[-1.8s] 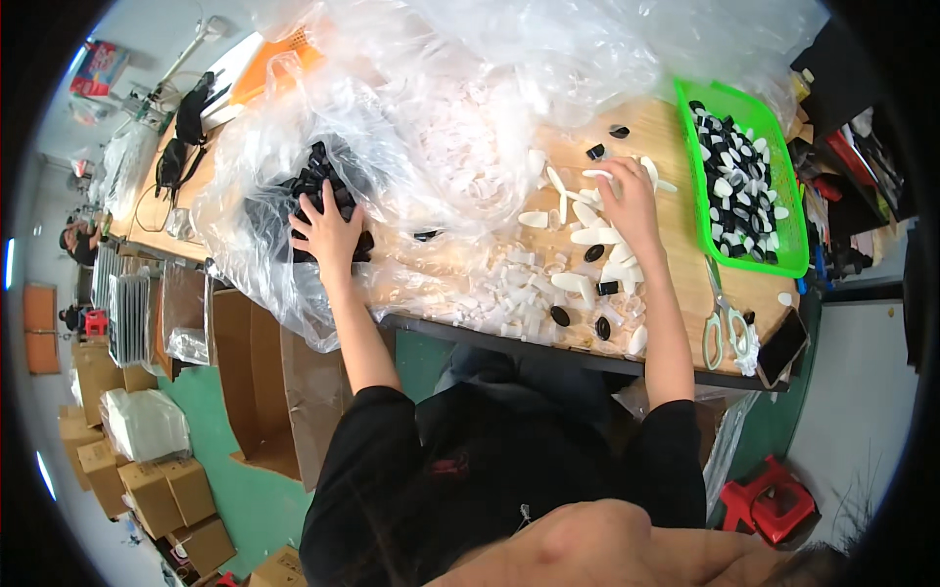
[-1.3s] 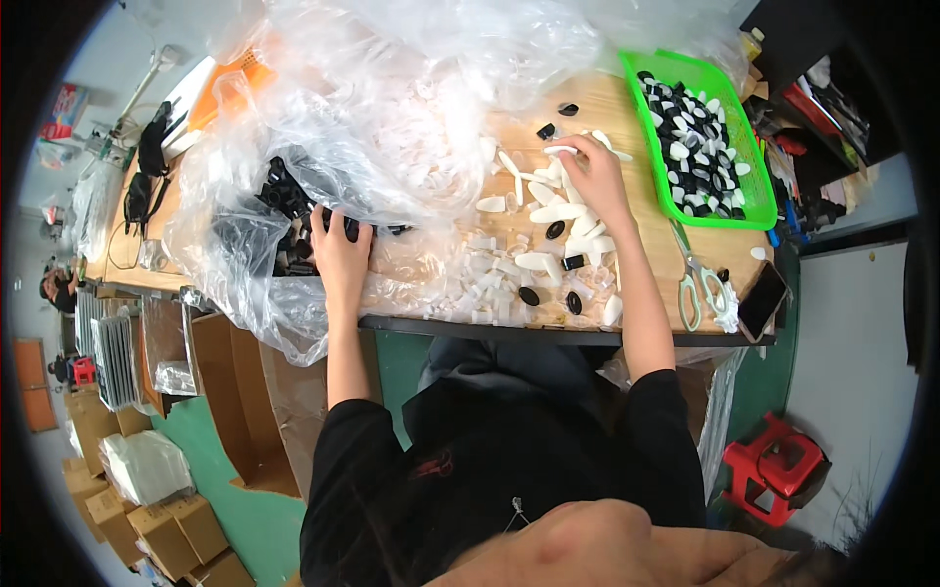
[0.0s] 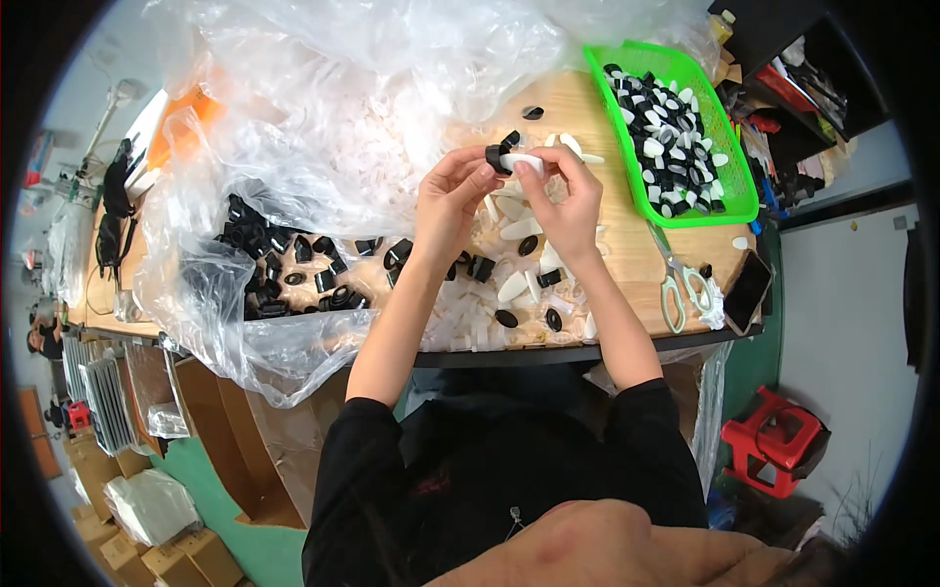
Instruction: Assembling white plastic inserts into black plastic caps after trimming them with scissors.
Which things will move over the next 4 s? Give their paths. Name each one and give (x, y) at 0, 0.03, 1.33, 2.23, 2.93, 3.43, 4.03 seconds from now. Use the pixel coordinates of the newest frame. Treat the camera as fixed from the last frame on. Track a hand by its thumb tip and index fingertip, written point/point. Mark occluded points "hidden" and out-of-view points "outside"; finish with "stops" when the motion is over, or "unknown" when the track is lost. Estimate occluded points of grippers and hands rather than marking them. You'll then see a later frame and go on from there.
white oval plastic insert: (521, 163) (520, 162) (525, 157) (515, 163) (524, 160) (523, 170) (480, 165)
left hand: (484, 166)/(486, 151) (485, 167)/(487, 152) (494, 173)/(486, 155) (484, 177)/(480, 171) (492, 173)/(490, 158) (487, 172)/(486, 170) (482, 169)/(488, 151)

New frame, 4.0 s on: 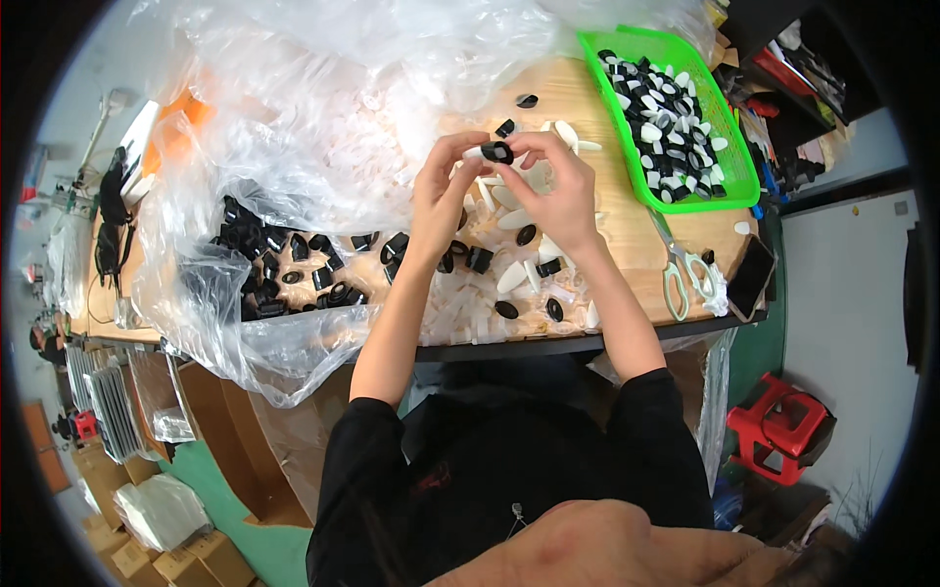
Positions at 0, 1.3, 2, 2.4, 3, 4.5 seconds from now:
black oval plastic cap: (498, 151) (493, 157) (488, 153) (489, 154) (498, 154) (476, 162)
left hand: (476, 158)/(482, 139) (488, 168)/(487, 141) (479, 164)/(470, 143) (482, 165)/(472, 145) (491, 170)/(481, 156) (488, 175)/(480, 149)
right hand: (504, 167)/(515, 145) (505, 172)/(513, 165) (509, 172)/(506, 162) (508, 171)/(505, 158) (498, 174)/(499, 155) (486, 182)/(487, 168)

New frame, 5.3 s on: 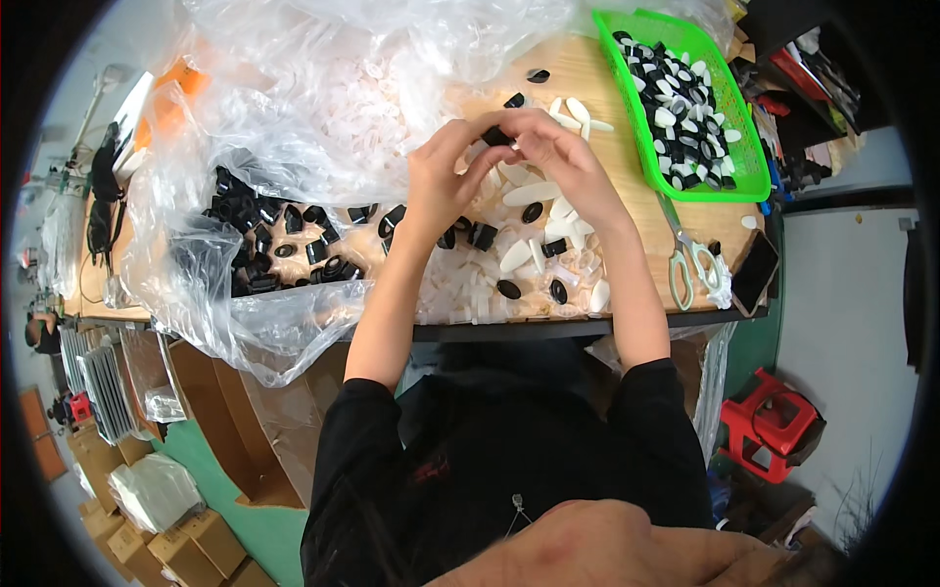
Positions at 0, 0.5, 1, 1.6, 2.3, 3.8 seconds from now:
black oval plastic cap: (496, 136) (477, 121) (500, 135) (493, 129) (477, 121) hidden
left hand: (497, 150)/(494, 115) (482, 137)/(471, 108) (497, 149)/(496, 122) (491, 143)/(484, 117) (478, 138)/(469, 116) (455, 185)/(448, 184)
right hand: (519, 139)/(506, 137) (494, 216)/(498, 206) (526, 140)/(528, 131) (519, 145)/(512, 131) (524, 139)/(517, 128) (670, 105)/(678, 87)

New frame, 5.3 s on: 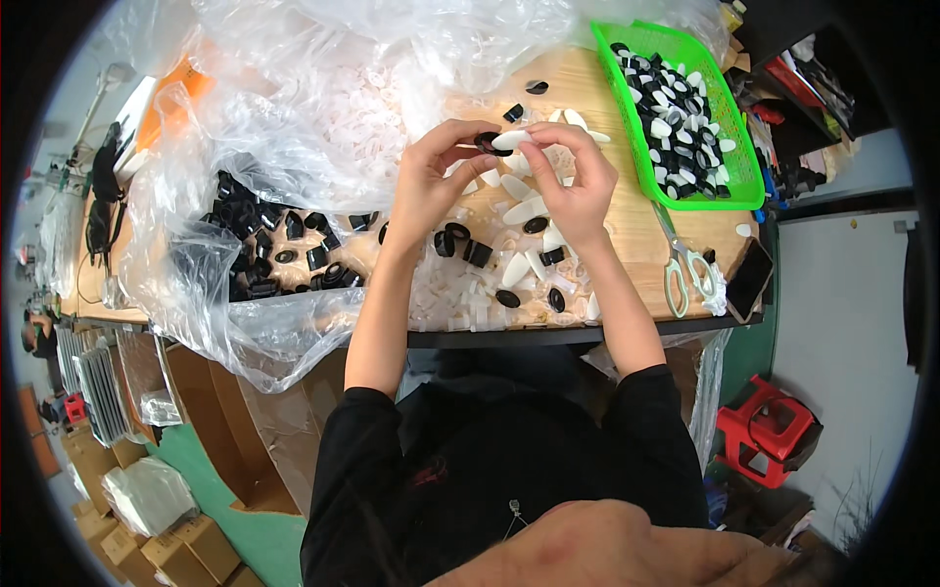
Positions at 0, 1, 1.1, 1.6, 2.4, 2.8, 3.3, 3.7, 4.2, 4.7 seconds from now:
black oval plastic cap: (491, 142) (497, 148) (496, 147) (491, 142) (500, 142) (516, 142) (494, 160) (501, 168) stops
white oval plastic insert: (511, 139) (505, 145) (507, 145) (514, 141) (512, 148) (516, 148) (495, 163) (503, 171) stops
left hand: (495, 163)/(494, 131) (484, 153)/(500, 127) (480, 149)/(497, 126) (485, 151)/(495, 125) (487, 149)/(489, 145) (488, 142)/(490, 127) (476, 144)/(485, 137) (488, 153)/(499, 145) stops
right hand: (523, 149)/(539, 132) (513, 153)/(524, 138) (510, 155)/(524, 139) (503, 157)/(524, 133) (502, 159)/(528, 127) (506, 158)/(532, 129) (492, 187)/(499, 142) (496, 185)/(506, 153) (501, 182)/(512, 152) (504, 181)/(515, 160)

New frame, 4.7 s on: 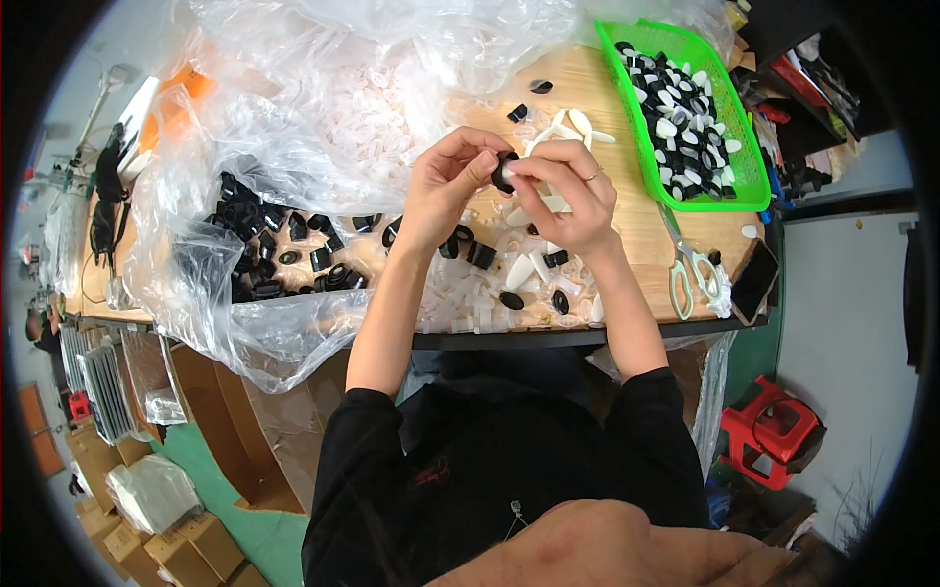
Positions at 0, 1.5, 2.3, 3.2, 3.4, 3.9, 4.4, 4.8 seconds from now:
black oval plastic cap: (504, 172) (491, 149) (490, 143) (514, 136) (519, 135) (512, 136) stops
white oval plastic insert: (510, 170) (501, 146) (502, 146) (495, 148) (494, 148) (484, 147) (494, 153) (493, 152)
left hand: (492, 154)/(500, 147) (480, 147)/(479, 131) (484, 150)/(479, 131) (495, 155)/(492, 158) (486, 155)/(486, 164) (494, 149)/(500, 152) (499, 163)/(498, 162) (500, 161)/(499, 150)
right hand: (506, 184)/(517, 162) (519, 167)/(518, 152) (515, 173)/(512, 151) (523, 153)/(522, 136) (527, 150)/(521, 134) (522, 153)/(515, 140) stops

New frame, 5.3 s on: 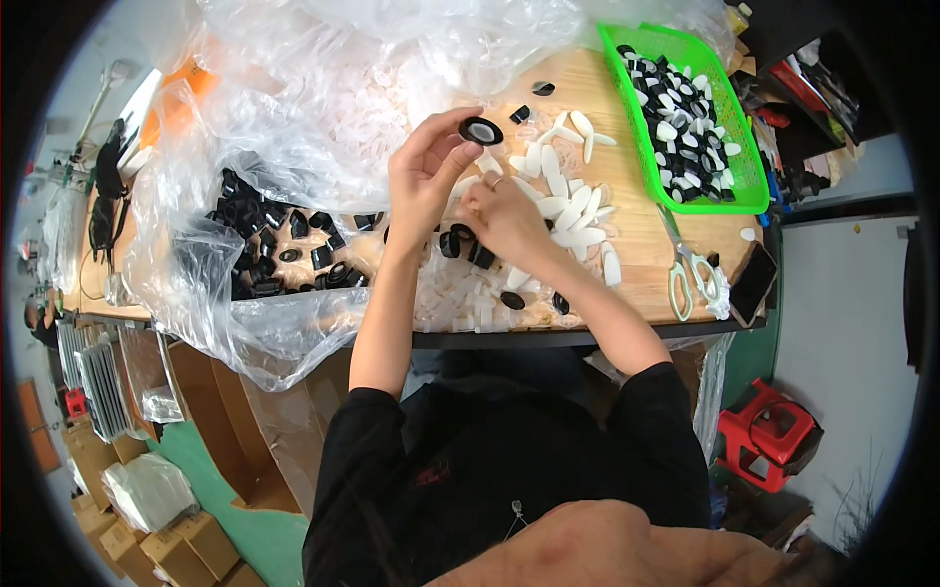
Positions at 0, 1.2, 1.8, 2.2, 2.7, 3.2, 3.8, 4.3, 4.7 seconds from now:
black oval plastic cap: (480, 131) (508, 150) (487, 132) (494, 138) (503, 158) hidden hidden hidden hidden
white oval plastic insert: hidden hidden hidden hidden hidden hidden (567, 131) (513, 162) (507, 159)
small white plastic piece: hidden hidden hidden hidden hidden hidden (480, 141) (498, 158) (492, 158)
left hand: (477, 146)/(471, 109) (504, 166)/(503, 138) (487, 151)/(485, 123) (496, 150)/(496, 129) (501, 151)/(505, 142) (514, 184)/(516, 173) (489, 144)/(491, 148) (496, 149)/(510, 147) (494, 149)/(509, 142)
right hand: (469, 208)/(475, 202) (523, 161)/(521, 154) (513, 140)/(509, 133) (517, 150)/(510, 142) (508, 156)/(505, 137) (668, 114)/(676, 102) (546, 142)/(546, 133) (496, 186)/(500, 143) (498, 188)/(502, 144)

